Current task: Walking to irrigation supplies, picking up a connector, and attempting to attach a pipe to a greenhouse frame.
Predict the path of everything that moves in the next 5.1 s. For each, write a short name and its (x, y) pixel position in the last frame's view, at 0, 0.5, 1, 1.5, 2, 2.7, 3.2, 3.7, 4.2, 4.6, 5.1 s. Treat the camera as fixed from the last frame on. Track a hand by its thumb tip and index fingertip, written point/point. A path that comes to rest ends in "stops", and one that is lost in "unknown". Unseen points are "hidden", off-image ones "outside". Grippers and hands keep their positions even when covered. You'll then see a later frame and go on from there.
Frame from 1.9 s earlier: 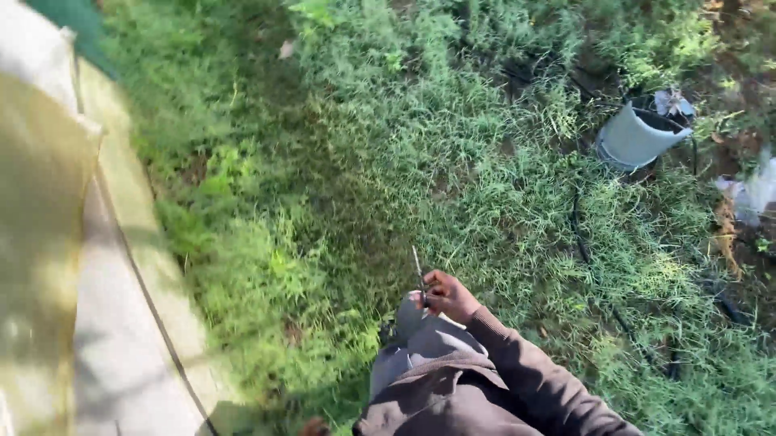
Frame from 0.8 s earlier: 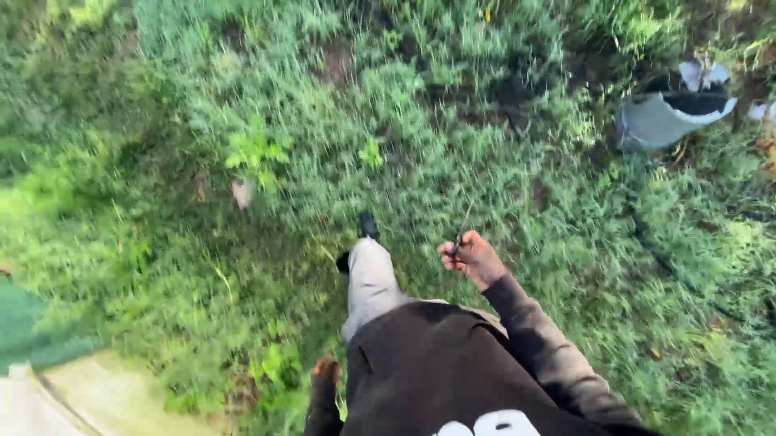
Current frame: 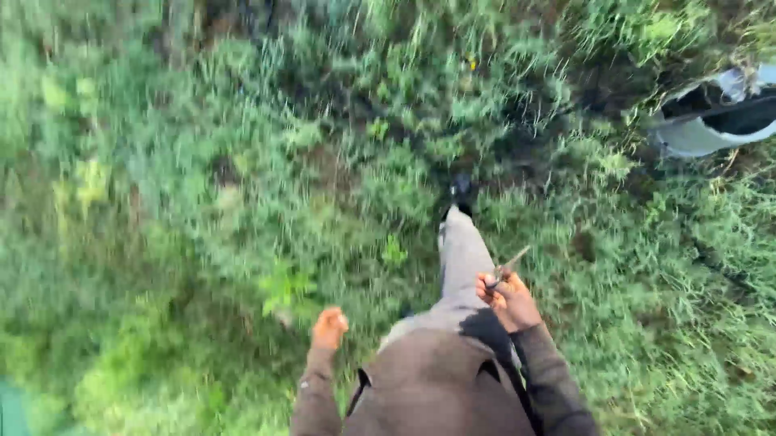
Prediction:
grey-handled scissors: (504, 270) (544, 144) (500, 70) (497, 64) (493, 59) (515, 28) (509, 43) (513, 39) (521, 44) stops
black valve connector with yellow handle: (472, 65) (472, 65) (472, 65) (471, 66) (470, 66) (464, 37) (466, 44) (470, 51) (451, 49) (462, 24) (458, 12)
yellow connector nut: hidden hidden hidden hidden (478, 68) (478, 35) (478, 40) (486, 46) (498, 54) stops
long black drip hose: hidden hidden hidden hidden (506, 56) (520, 13) (513, 26) (523, 26) (530, 28) stops
left hand: (340, 313)/(343, 305) (435, 133)/(439, 128) (466, 89)/(471, 86) (468, 37)/(471, 37) (462, 35)/(453, 48) (456, 36)/(465, 45) (462, 35)/(469, 44) (463, 45)/(473, 52) (446, 38)/(454, 42) (459, 19)/(462, 19) (455, 2)/(457, 10)
right hand: (487, 277)/(496, 273) (524, 142)/(529, 147) (488, 74)/(492, 75) (471, 81)/(474, 85) (490, 56)/(493, 61) (506, 22)/(502, 32) (519, 33)/(503, 45) (525, 35)/(505, 34) (534, 45)/(519, 32) (531, 46)/(514, 38) (529, 44)/(511, 40)

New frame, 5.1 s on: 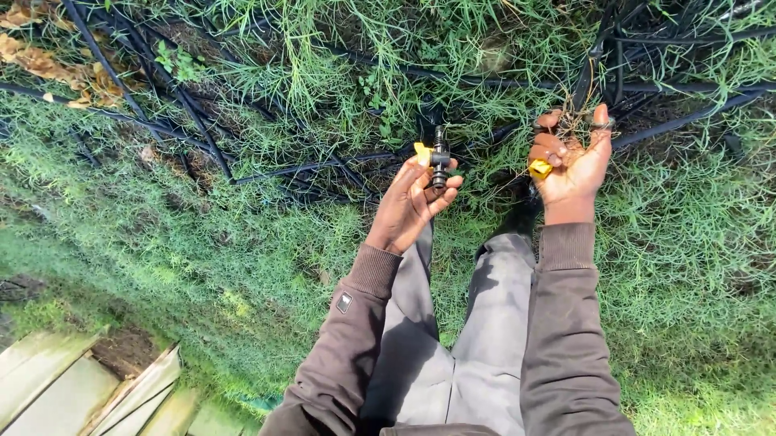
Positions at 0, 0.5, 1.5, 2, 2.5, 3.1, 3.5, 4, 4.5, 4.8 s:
grey-handled scissors: (577, 126) (574, 129) (572, 133) (562, 133) (559, 127) (547, 127) (540, 130) (523, 140) (540, 137) (542, 132)
black valve connector with yellow handle: (436, 157) (439, 163) (439, 168) (457, 177) (461, 183) (480, 184) (483, 185) (472, 183) (466, 189) (461, 194)
yellow connector nut: (540, 170) (538, 172) (536, 171) (523, 168) (520, 164) (507, 161) (501, 164) (489, 171) (488, 185) (489, 192)
long black drip hose: (584, 82) (582, 87) (580, 90) (568, 95) (564, 91) (561, 95) (564, 98) (555, 105) (573, 99) (570, 95)
left hand: (423, 163)/(433, 154) (430, 171)/(431, 154) (435, 186)/(437, 160) (460, 187)/(454, 164) (455, 194)/(455, 173) (472, 202)/(477, 175) (482, 200)/(482, 173) (497, 182)/(486, 162) (495, 189)/(485, 177) (491, 192)/(486, 181)
right hand: (604, 109)/(559, 115) (602, 115)/(556, 115) (598, 119)/(555, 125) (586, 117)/(544, 129) (580, 113)/(538, 123) (571, 109)/(530, 121) (569, 112)/(530, 123) (554, 123)/(509, 137) (565, 117)/(526, 134) (565, 116)/(530, 130)

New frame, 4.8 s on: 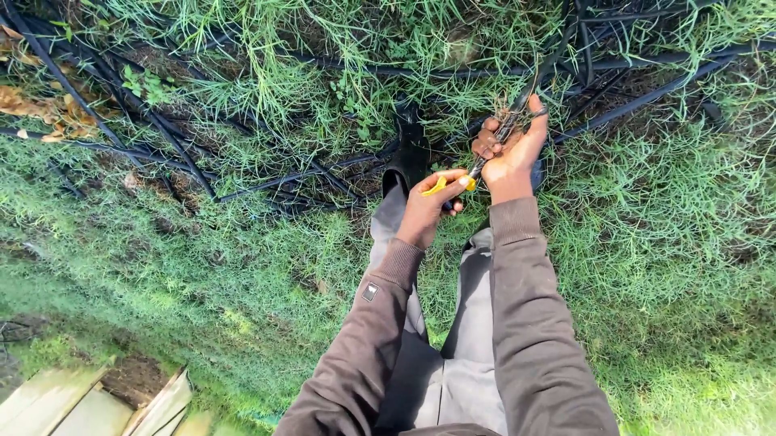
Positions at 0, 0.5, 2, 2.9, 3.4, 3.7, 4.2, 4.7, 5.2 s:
grey-handled scissors: (515, 116) (545, 101) outside outside outside outside outside outside hidden
black valve connector with yellow handle: (440, 188) (429, 223) outside outside outside outside outside outside hidden
yellow connector nut: (468, 183) (445, 213) outside outside outside outside outside outside hidden
long black drip hose: (540, 75) (540, 102) hidden hidden hidden hidden hidden hidden hidden
left hand: (469, 183)/(464, 172) (437, 209)/(450, 195) (569, 431)/(581, 419) outside outside outside outside unknown
right hand: (536, 97)/(504, 116) (563, 86)/(553, 66) outside outside outside outside/(674, 421) outside outside outside

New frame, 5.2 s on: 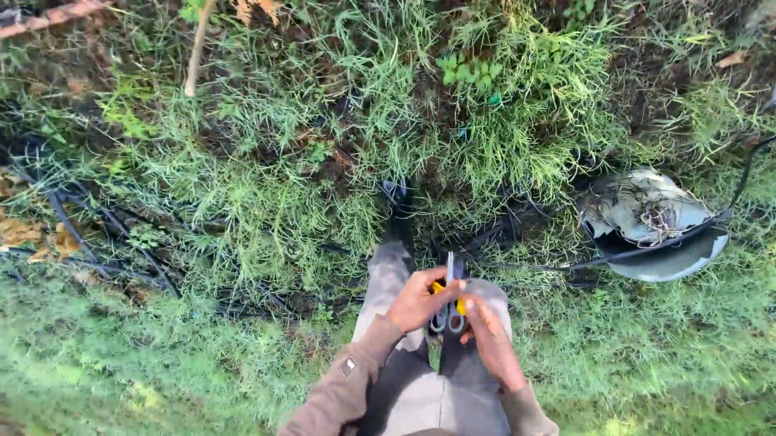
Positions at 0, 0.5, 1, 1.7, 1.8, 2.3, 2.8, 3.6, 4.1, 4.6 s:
grey-handled scissors: (450, 297) (496, 252) (524, 224) (489, 193) (485, 187) (468, 177) (464, 170) (473, 188) (426, 214) (422, 226)
black valve connector with yellow handle: (440, 291) (487, 250) (515, 222) (484, 185) (478, 182) (460, 172) (465, 167) (482, 186) (434, 215) (430, 225)
yellow connector nut: (462, 306) (507, 260) (527, 234) (496, 200) (492, 195) (477, 185) (473, 174) (488, 194) (442, 224) (439, 234)
black pipe with green valve and blue fitting: (495, 102) (495, 102) (495, 102) (495, 102) (495, 102) (495, 102) (495, 102) (497, 122) (460, 181) (463, 225)
left hand: (463, 284)/(461, 294) (505, 241)/(498, 251) (534, 214)/(524, 224) (498, 173)/(483, 189) (494, 170)/(478, 189) (471, 161)/(465, 181) (469, 156)/(465, 171) (479, 168)/(489, 170) (421, 193)/(423, 183) (419, 197)/(428, 192)
right hand: (468, 304)/(457, 291) (512, 262)/(499, 267) (528, 218)/(514, 246) (500, 200)/(487, 211) (497, 188)/(480, 203) (486, 190)/(479, 195) (502, 126)/(502, 126) (501, 119)/(497, 115) (469, 179)/(463, 179) (473, 218)/(461, 217)

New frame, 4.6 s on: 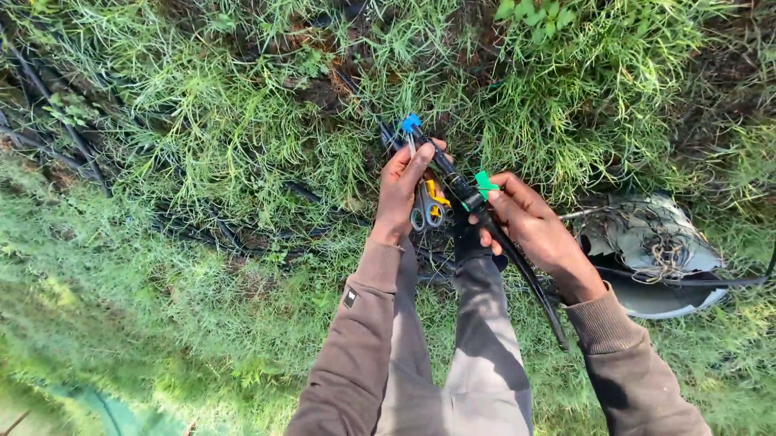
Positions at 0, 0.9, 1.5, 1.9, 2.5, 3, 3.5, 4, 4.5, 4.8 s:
grey-handled scissors: (422, 188) (392, 149) (414, 151) (419, 122) (424, 134) (426, 134) (429, 135) (431, 135) hidden hidden
black valve connector with yellow handle: (433, 190) (401, 147) (424, 167) (433, 171) (429, 177) (437, 182) (448, 186) (456, 184) (456, 183) (439, 173)
yellow connector nut: (441, 205) (411, 156) (419, 186) (438, 193) (427, 195) (430, 200) (444, 202) (464, 205) (455, 202) (438, 190)
black pipe with green valve and blue fitting: (473, 201) (490, 193) (474, 205) (477, 203) (491, 215) (493, 216) (488, 218) (487, 214) (482, 221) (472, 214)
left hand: (429, 147)/(442, 145) (385, 108)/(403, 130) (436, 111)/(465, 104) (440, 121)/(457, 113) (436, 119)/(470, 109) (446, 130)/(480, 119) (463, 143)/(484, 138) (461, 139)/(475, 140) (467, 139)/(487, 132) (443, 127)/(466, 123)
right hand: (492, 194)/(476, 189) (506, 193)/(489, 187) (482, 198)/(474, 219) (479, 211)/(475, 217) (492, 228)/(490, 208) (491, 224)/(489, 205) (492, 226)/(479, 208) (483, 220)/(491, 265) (481, 234)/(466, 205) (487, 244)/(464, 240)

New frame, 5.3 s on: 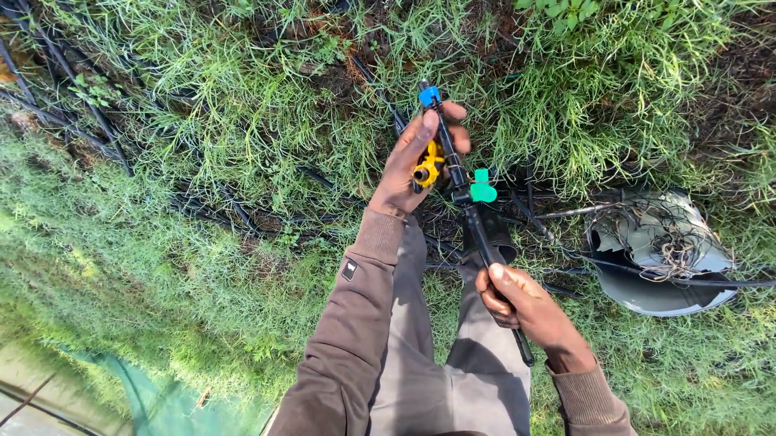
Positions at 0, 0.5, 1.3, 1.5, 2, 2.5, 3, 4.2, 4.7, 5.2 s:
grey-handled scissors: hidden (461, 156) (452, 188) (446, 183) (444, 181) (444, 180) (444, 172) (447, 224) (431, 227) (448, 237)
black valve connector with yellow handle: (432, 157) (453, 205) (464, 226) (456, 219) (451, 209) (438, 233) (433, 243) (436, 286) (443, 291) (478, 299)
yellow connector nut: (424, 174) (448, 219) (469, 237) (458, 232) (447, 221) (445, 223) (444, 233) (444, 294) (448, 297) (480, 306)
black pipe with green valve and blue fitting: (464, 196) (472, 179) (473, 191) (463, 189) (469, 184) (468, 184) (464, 204) (456, 254) (448, 258) (471, 260)
left hand: (433, 115)/(464, 109) (485, 178)/(495, 169) (492, 195)/(497, 176) (472, 181)/(483, 170) (456, 174)/(488, 166) (448, 190)/(484, 164) (459, 194)/(466, 211) (451, 241)/(465, 268) (439, 239)/(470, 278) (459, 243)/(495, 279)
right hand: (497, 268)/(478, 291) (499, 246)/(493, 274) (485, 236)/(484, 266) (489, 242)/(493, 269) (501, 249)/(510, 271) (501, 260)/(512, 251) (532, 268)/(534, 253) (535, 223)/(570, 259) (522, 212)/(556, 253) (565, 191)/(570, 245)

